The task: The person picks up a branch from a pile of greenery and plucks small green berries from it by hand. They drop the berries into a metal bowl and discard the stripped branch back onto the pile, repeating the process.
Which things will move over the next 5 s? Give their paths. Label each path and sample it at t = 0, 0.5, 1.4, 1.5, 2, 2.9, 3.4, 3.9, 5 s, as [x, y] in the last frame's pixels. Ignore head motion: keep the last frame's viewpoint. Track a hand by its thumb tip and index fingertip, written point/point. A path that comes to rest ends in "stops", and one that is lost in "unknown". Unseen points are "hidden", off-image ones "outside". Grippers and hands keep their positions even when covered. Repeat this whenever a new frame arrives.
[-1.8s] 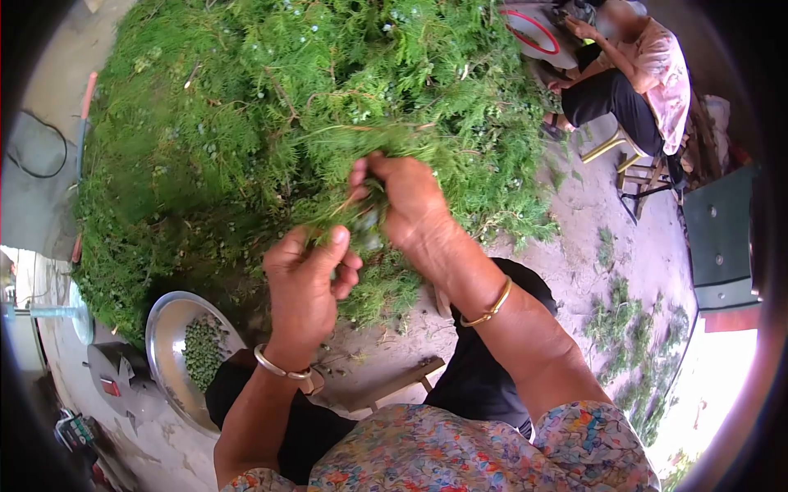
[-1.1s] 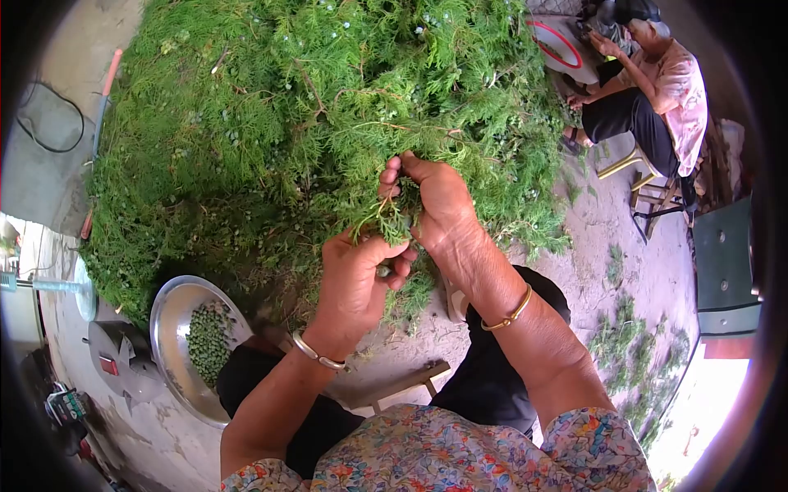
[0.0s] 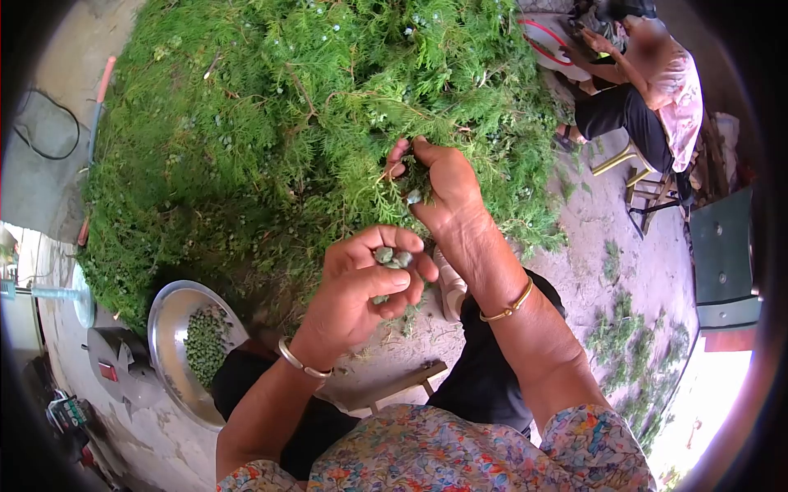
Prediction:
green cypress sprig with thin brown stem: [400, 170] [382, 158] [390, 161] [403, 149] [377, 180] [362, 164] [377, 171] [393, 152] [378, 146]
handful of small green berries: [392, 258] [378, 259] [357, 260] [346, 253] [345, 248] [343, 239] [370, 244] hidden [361, 262]
left hand: [417, 262]/[423, 265] [388, 223]/[394, 238] [359, 229]/[366, 236] [347, 232]/[355, 232] [386, 225]/[382, 203] [366, 224]/[359, 215] [380, 226]/[379, 217] [396, 257]/[393, 250] [365, 232]/[373, 232]
right hand: [416, 141]/[413, 139] [390, 145]/[380, 161] [399, 146]/[389, 154] [415, 136]/[404, 138] [389, 166]/[382, 161] [368, 165]/[351, 178] [386, 165]/[359, 174] [421, 139]/[389, 140] [379, 159]/[363, 170]

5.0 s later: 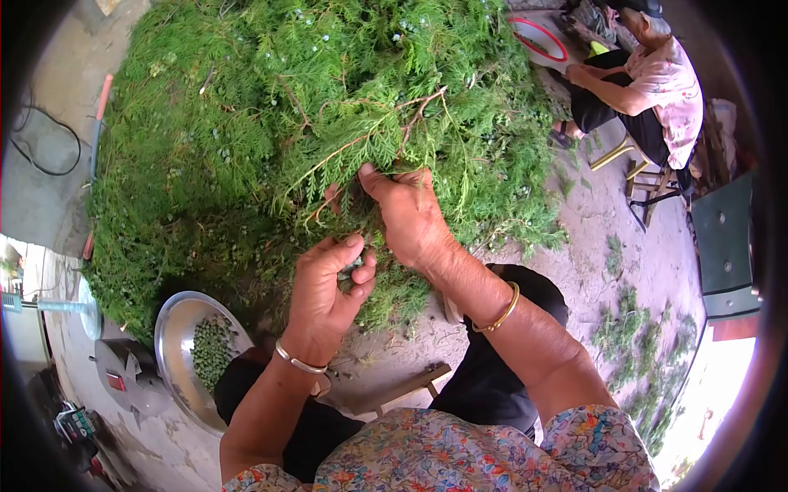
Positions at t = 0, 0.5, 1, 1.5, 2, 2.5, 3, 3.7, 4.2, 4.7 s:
green cypress sprig with thin brown stem: [363, 154] [421, 141] [349, 194] [388, 234] [358, 231] [471, 198] [641, 322] hidden hidden hidden
large forked cypress branch: hidden hidden hidden [537, 231] [537, 231] [537, 231] [537, 231] [537, 231] [530, 226] [410, 91]
handful of small green berries: [351, 267] [219, 298] hidden hidden hidden hidden hidden hidden hidden hidden
left hand: [353, 237]/[362, 238] [214, 267]/[224, 261] [177, 335]/[154, 311] [396, 251]/[392, 239] [365, 293]/[367, 279] [144, 366]/[137, 366] [186, 340]/[184, 336] [285, 314]/[283, 298] [291, 306]/[289, 291] [374, 246]/[354, 194]
right hand: [365, 167]/[350, 177] [397, 179]/[403, 166] [380, 234]/[366, 213] [372, 287]/[351, 263] [369, 272]/[363, 274] [513, 234]/[509, 232] [622, 344]/[631, 339] [504, 240]/[499, 242] [490, 225]/[486, 230] [421, 229]/[427, 231]

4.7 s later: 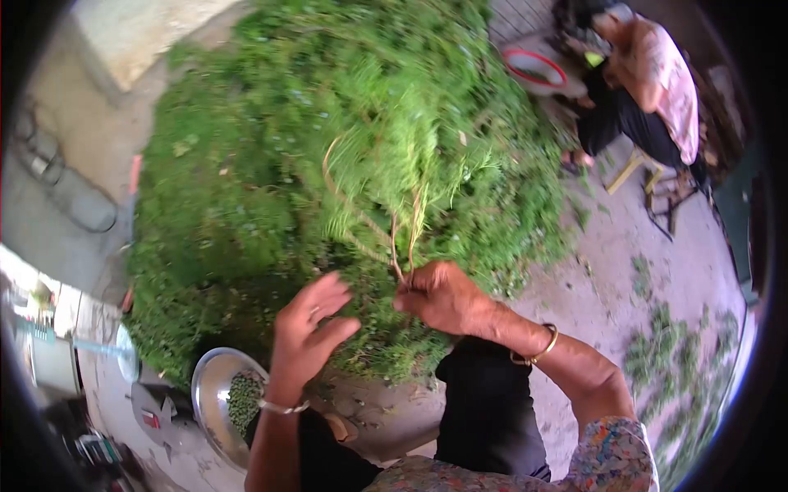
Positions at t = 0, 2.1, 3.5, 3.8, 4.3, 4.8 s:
large forked cypress branch: [394, 166] hidden [333, 240] [308, 242] [334, 274] [321, 275]

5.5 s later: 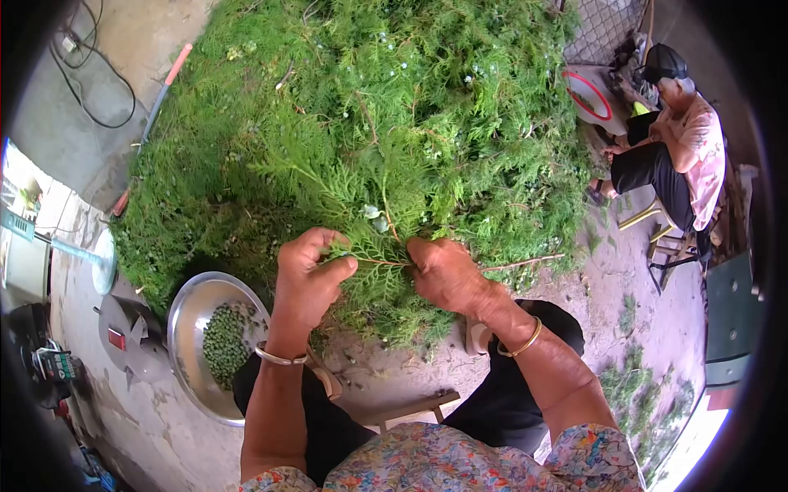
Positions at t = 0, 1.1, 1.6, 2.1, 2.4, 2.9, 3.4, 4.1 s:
large forked cypress branch: [367, 221] [383, 246] [374, 239] [368, 245] [379, 259] [362, 261] [395, 187] [455, 200]
left hand: [343, 258]/[339, 244] [384, 259]/[366, 242] [362, 247]/[352, 244] [366, 248]/[365, 243] [361, 242]/[374, 242] [279, 223]/[277, 218] [181, 328]/[171, 331] [477, 345]/[480, 341]
right hand: [413, 270]/[418, 259] [421, 278]/[419, 268] [420, 274]/[417, 266] [419, 274]/[416, 267] [427, 272]/[420, 256] [430, 267]/[424, 259] [416, 261]/[444, 263] [501, 204]/[456, 275]

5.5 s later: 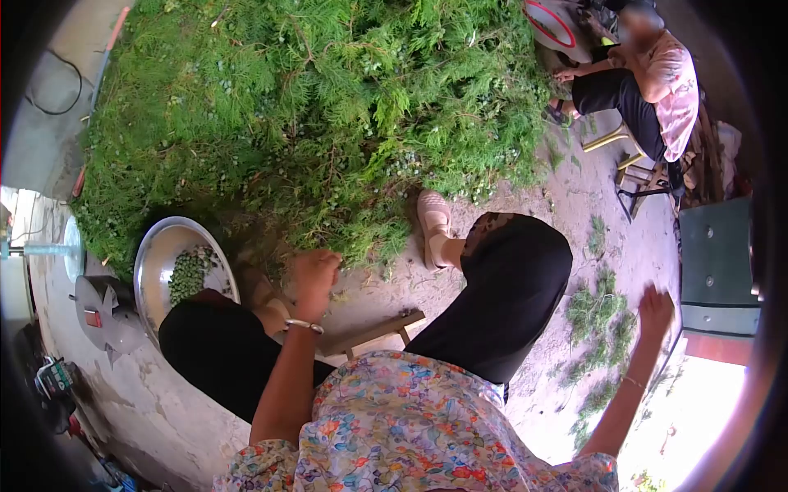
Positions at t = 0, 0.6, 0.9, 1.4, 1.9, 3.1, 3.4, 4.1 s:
small cypress sprig with berries: [357, 240] [357, 240] [365, 227] [368, 227] [364, 238] [217, 134] [218, 133] [227, 136]
left hand: [332, 257]/[332, 257] [374, 235]/[365, 216] [356, 228]/[355, 218] [357, 230]/[364, 219] [365, 249]/[365, 249] [239, 117]/[253, 124] [239, 115]/[257, 125] [234, 105]/[259, 104]
right hand: [666, 294]/[657, 289] [454, 109]/[446, 117] [461, 107]/[454, 123] [449, 108]/[442, 128] [438, 112]/[433, 127] [257, 116]/[254, 118] [260, 105]/[257, 109] [258, 118]/[259, 118]

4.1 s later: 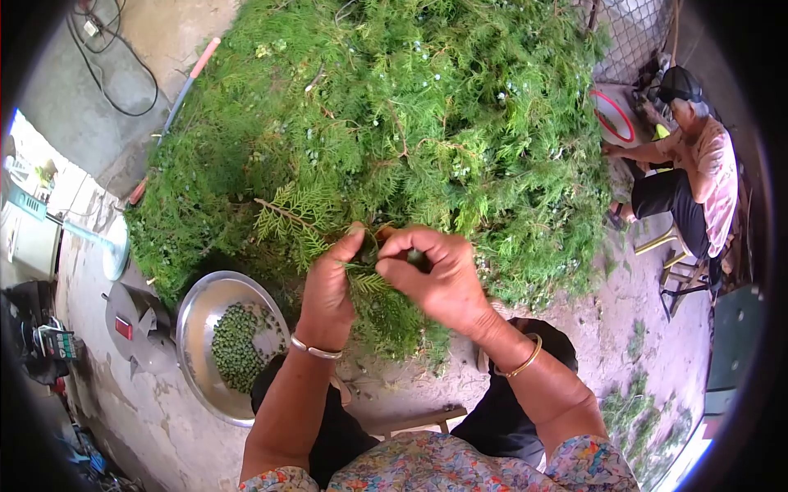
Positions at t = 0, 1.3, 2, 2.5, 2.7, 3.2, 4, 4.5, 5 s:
small cypress sprig with berries: [345, 256] [360, 268] [369, 255] [376, 255] [382, 257] [382, 263] [378, 267] [346, 254] [369, 258]
handful of small green berries: hidden hidden hidden hidden hidden hidden hidden [458, 244] [414, 269]
left hand: [359, 229]/[382, 230] [377, 235]/[390, 241] [393, 241]/[391, 228] [394, 247]/[391, 233] [410, 253]/[402, 232] [403, 253]/[416, 252] [368, 230]/[389, 235] [343, 223]/[375, 221] [351, 241]/[379, 233]
right hand: [390, 257]/[391, 256] [403, 284]/[398, 261] [414, 259]/[425, 239] [411, 257]/[409, 243] [421, 261]/[423, 244] [430, 246]/[424, 253] [411, 262]/[416, 261] [449, 221]/[436, 230] [397, 277]/[402, 265]

